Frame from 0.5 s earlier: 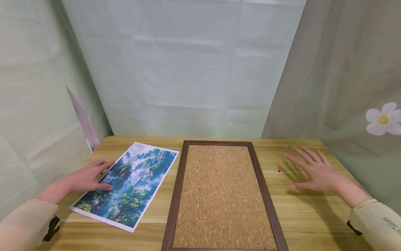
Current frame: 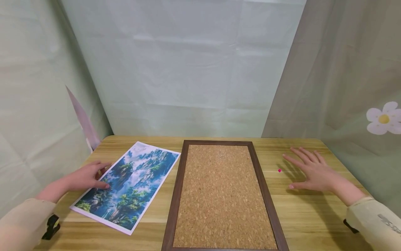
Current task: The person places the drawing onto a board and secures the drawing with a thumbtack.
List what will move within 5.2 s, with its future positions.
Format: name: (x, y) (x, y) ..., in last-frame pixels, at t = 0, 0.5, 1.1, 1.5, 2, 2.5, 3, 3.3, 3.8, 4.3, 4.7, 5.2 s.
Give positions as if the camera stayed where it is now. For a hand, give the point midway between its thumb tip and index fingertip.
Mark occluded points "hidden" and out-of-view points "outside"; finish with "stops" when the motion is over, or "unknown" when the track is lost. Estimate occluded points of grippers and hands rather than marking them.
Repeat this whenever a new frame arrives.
landscape drawing on paper: (128, 185) (128, 185) (128, 186) (128, 186) (128, 184) (128, 181) (127, 174) (126, 173) (126, 172) (128, 172) (127, 172) (123, 175)
small red thumbtack: (279, 170) (279, 170) (279, 170) (279, 170) (279, 170) (280, 174) (281, 175) (276, 191) (249, 205) (221, 200) (206, 199) (195, 193)
left hand: (104, 177) (102, 178) (98, 178) (97, 178) (95, 175) (94, 170) (90, 166) (89, 166) (94, 164) stops
right hand: (280, 171) (276, 172) (275, 175) (273, 178) (273, 180) (274, 181) (274, 183) (268, 196) (243, 209) (217, 203) (205, 200) (194, 194)

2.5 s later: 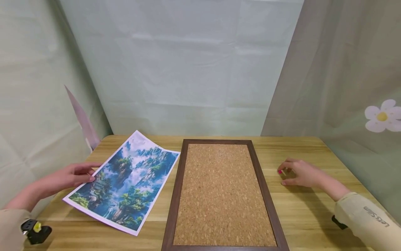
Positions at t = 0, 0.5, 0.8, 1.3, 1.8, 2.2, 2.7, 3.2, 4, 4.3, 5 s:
landscape drawing on paper: (126, 182) (125, 175) (124, 174) (126, 172) (131, 172) (130, 172) (128, 175) stops
small red thumbtack: (280, 172) (281, 173) (276, 188) (250, 203) (222, 198) (208, 198) (196, 192) (189, 190) (185, 190) stops
left hand: (91, 172) (87, 167) (86, 167) (91, 165) stops
right hand: (274, 178) (274, 180) (269, 194) (244, 207) (218, 202) (205, 200) (194, 194) (187, 192) (183, 191) stops

